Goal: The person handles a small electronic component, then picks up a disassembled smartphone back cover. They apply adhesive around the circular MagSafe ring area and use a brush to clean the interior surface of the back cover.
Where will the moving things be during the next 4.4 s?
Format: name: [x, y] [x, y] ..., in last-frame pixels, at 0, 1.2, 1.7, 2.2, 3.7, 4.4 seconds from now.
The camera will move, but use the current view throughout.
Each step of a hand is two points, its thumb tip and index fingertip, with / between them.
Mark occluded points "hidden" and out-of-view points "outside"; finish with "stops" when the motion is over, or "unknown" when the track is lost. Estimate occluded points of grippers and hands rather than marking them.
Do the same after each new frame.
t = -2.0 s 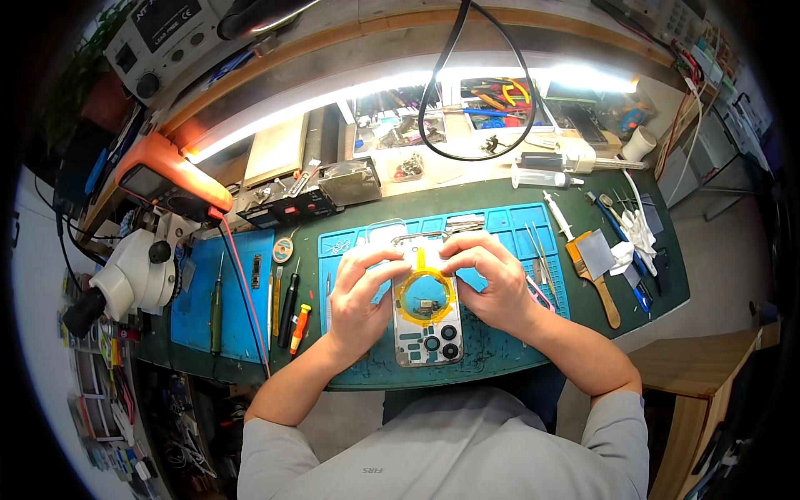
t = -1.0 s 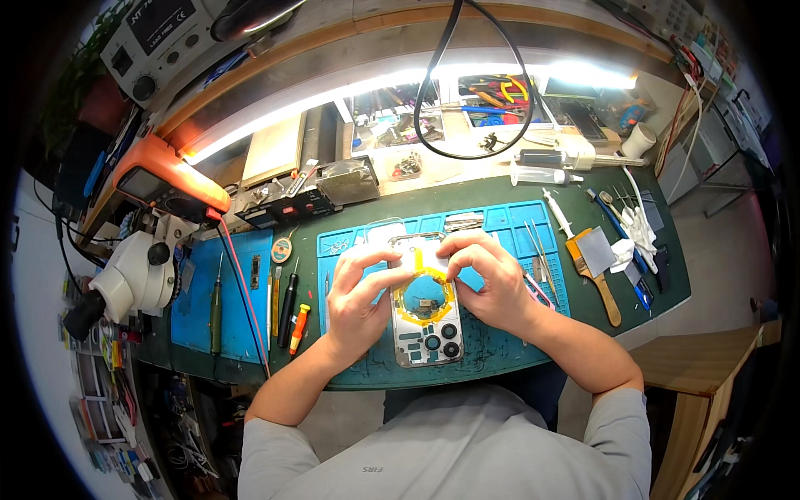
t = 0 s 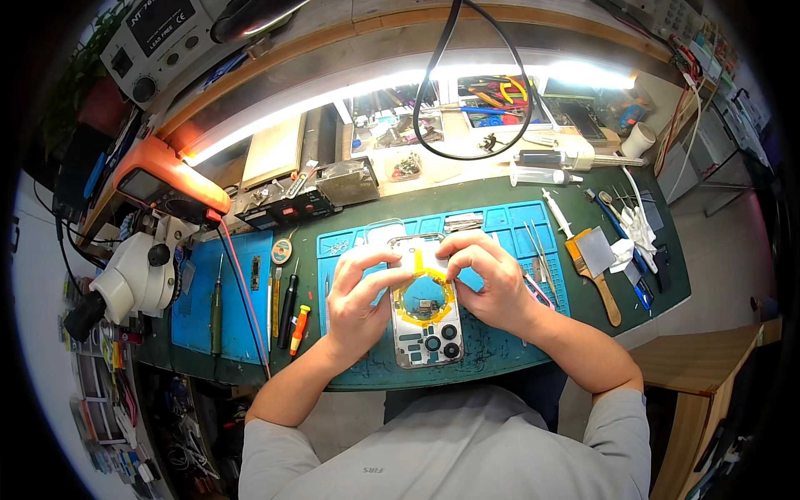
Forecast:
smartphone back housing with yellow-taped ring: [426, 301] [422, 246] [399, 257] [402, 258] [446, 294] [450, 313]
pink utility knife: [539, 294] [539, 294] [539, 294] [539, 294] [559, 257] [570, 269]
left hand: [401, 284]/[408, 273] [400, 272]/[405, 252] [416, 295]/[404, 237] [416, 299]/[403, 236] [433, 324]/[438, 281] [428, 317]/[424, 264]
right hand: [453, 281]/[454, 274] [447, 272]/[439, 250] [431, 313]/[419, 253] [434, 303]/[432, 242] [558, 261]/[562, 251] [461, 273]/[451, 254]

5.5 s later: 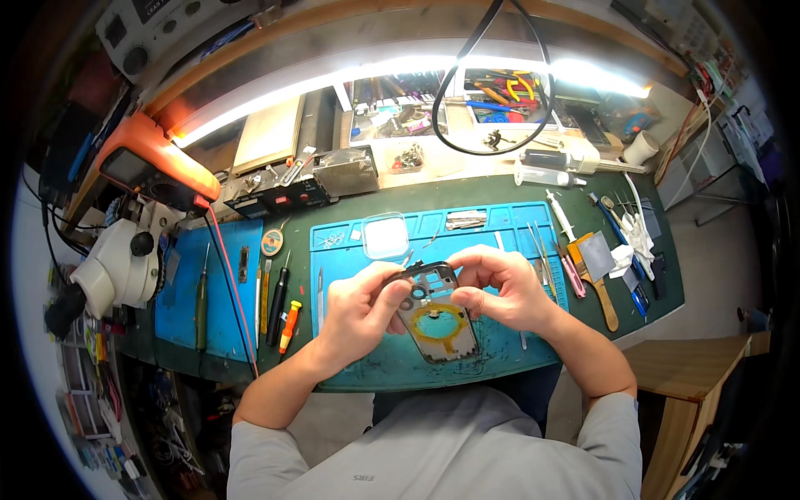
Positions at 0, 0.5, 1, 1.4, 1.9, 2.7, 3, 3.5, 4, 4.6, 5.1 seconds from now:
smartphone back housing with yellow-taped ring: [436, 316] [424, 313] [437, 304] [426, 299] [434, 294] [435, 292] [432, 284] [429, 265] [442, 302] [448, 291] [443, 272]
left hand: [406, 284]/[411, 282] [423, 314]/[409, 274] [377, 279]/[389, 255] [392, 294]/[386, 272] [380, 291]/[382, 273] [372, 251]/[390, 247] [362, 246]/[384, 236] [402, 276]/[414, 251] [428, 310]/[449, 308] [408, 294]/[437, 290] [407, 283]/[424, 275]
right hand: [455, 300]/[444, 269] [451, 323]/[444, 299] [475, 294]/[412, 292] [452, 332]/[420, 282] [454, 321]/[425, 278] [444, 301]/[423, 300] [445, 289]/[425, 284] [462, 271]/[445, 236] [450, 292]/[439, 275] [478, 288]/[444, 261] [429, 335]/[447, 244]

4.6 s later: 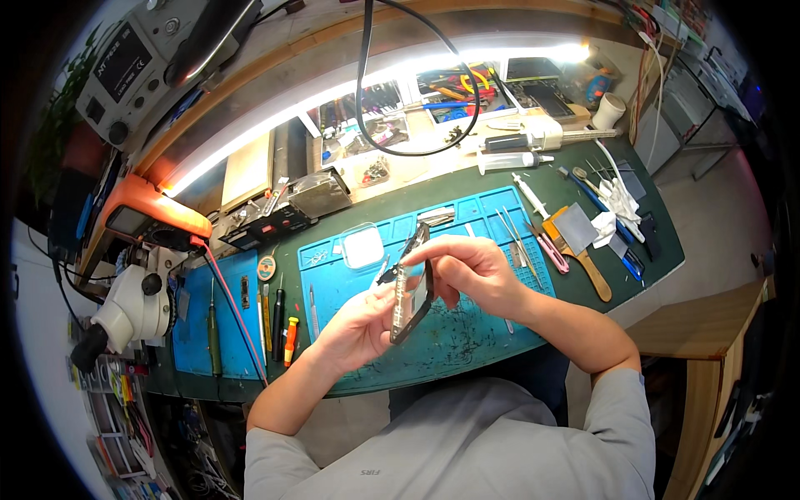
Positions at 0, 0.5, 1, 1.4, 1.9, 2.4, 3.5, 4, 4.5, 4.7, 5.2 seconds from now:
smartphone back housing with yellow-taped ring: [411, 285] [410, 269] [416, 273] [417, 278] [416, 276] [463, 320] [474, 316] stops
white toothbrush: [612, 205] [612, 205] [612, 205] [612, 205] [612, 205] [607, 205] [649, 163] [669, 240] [671, 234] [673, 231] [372, 422]
red spray can with straw: hidden hidden hidden hidden hidden hidden [116, 405] [116, 405] [122, 356] [127, 354] [200, 480]
left hand: [383, 295]/[413, 288] [386, 286]/[404, 276] [382, 291]/[400, 281] [379, 294]/[401, 283] [388, 287]/[403, 272] [442, 328]/[446, 313] [248, 387]/[266, 378] [188, 377]/[163, 383] [134, 352]/[110, 356] [136, 354]/[114, 353] [229, 452]/[206, 457]
right hand: [436, 278]/[407, 259] [405, 330]/[410, 243] [412, 293]/[417, 262] [445, 245]/[421, 268] [454, 238]/[432, 242] [617, 225]/[618, 210] [674, 158]/[671, 140] [652, 237]/[653, 221] unknown

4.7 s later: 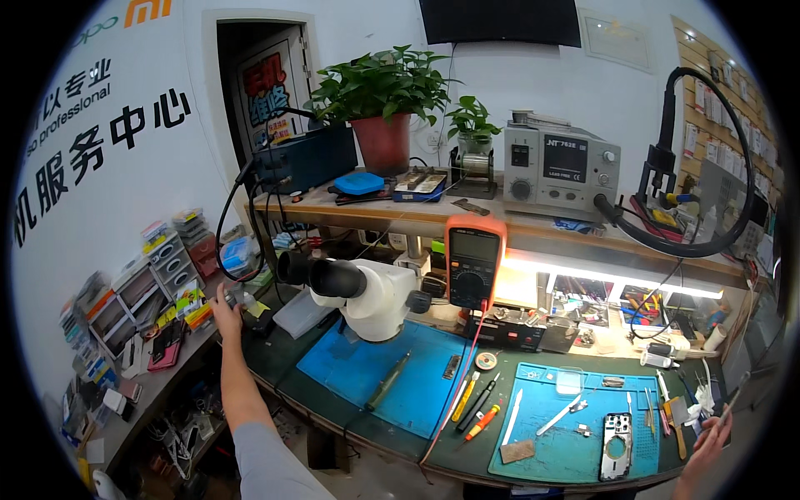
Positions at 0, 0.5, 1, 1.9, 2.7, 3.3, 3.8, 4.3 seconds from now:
smartphone back housing with yellow-taped ring: [615, 447] [615, 447] [615, 447] [615, 447] [615, 447] [615, 447] [542, 490] [485, 473]
white toothbrush: [730, 407] outside outside outside outside outside [590, 486] [554, 497]
red spray can with straw: [236, 300] [302, 478] outside outside [295, 358] [331, 361] stops
left hand: [234, 308]/[217, 283] [303, 469]/[287, 457] outside outside [284, 328]/[249, 317] [290, 349]/[253, 338] [550, 483]/[555, 447] [471, 449]/[501, 449]
right hand: [716, 426]/[725, 407] outside outside outside outside [589, 476]/[633, 446] outside/[596, 478] outside/[559, 491]

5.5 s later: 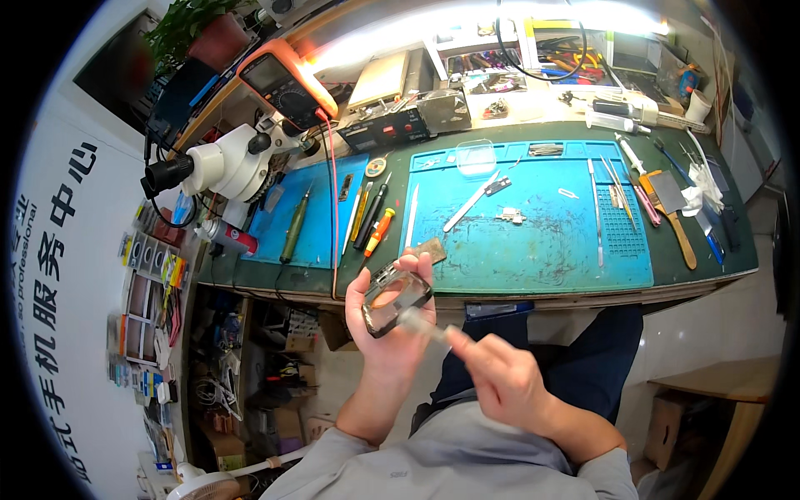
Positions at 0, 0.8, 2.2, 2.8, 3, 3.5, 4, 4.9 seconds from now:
smartphone back housing with yellow-taped ring: [396, 299] [399, 298] [384, 319] [405, 290] [408, 291] [407, 296] [408, 302] [492, 261]
white toothbrush: [444, 339] [483, 308] [506, 319] [476, 340] [454, 362] [455, 346] [475, 339] [650, 198]
left hand: [366, 269]/[411, 252] [363, 267]/[410, 249] [392, 342]/[337, 243] [349, 263]/[387, 240] [354, 264]/[392, 242] [367, 265]/[411, 246] [371, 267]/[414, 251] [528, 281]/[459, 207]
right hand: [481, 369]/[454, 335] [505, 348]/[490, 323] [513, 343]/[510, 309] [487, 361]/[475, 331] [481, 373]/[459, 343] [484, 374]/[461, 341] [508, 358]/[483, 334] [655, 227]/[652, 193]

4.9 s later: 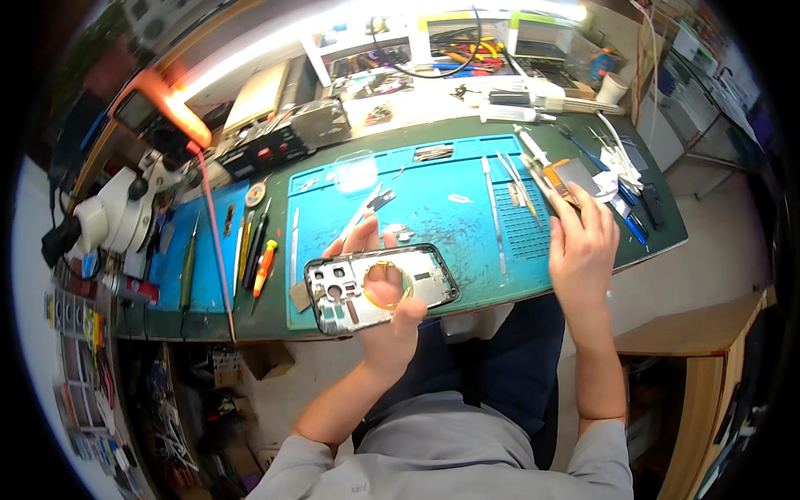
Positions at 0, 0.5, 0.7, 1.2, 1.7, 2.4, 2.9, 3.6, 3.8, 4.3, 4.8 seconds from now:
smartphone back housing with yellow-taped ring: [381, 287] [393, 292] [402, 315] [413, 324] [419, 315] [405, 319] [407, 322] [386, 286] [388, 288] [386, 291] [408, 292]
white toothbrush: [558, 191] [553, 217] stops
left hand: [416, 317]/[334, 238] [453, 335]/[355, 250] [412, 334]/[370, 287] [388, 332]/[392, 311] [399, 306]/[400, 283] [370, 334]/[383, 313] [409, 402]/[403, 361] [303, 283]/[335, 270] [303, 289]/[337, 271] [308, 296]/[334, 274] [338, 318]/[369, 288]
right hand: [564, 223]/[560, 189] [455, 305]/[447, 279] [466, 304]/[450, 282] [473, 307]/[452, 284] [472, 302]/[455, 280] [461, 315]/[450, 291] [461, 319]/[449, 293] [470, 288]/[456, 264] [468, 290]/[456, 266] [467, 290]/[455, 268] [510, 271]/[495, 248]

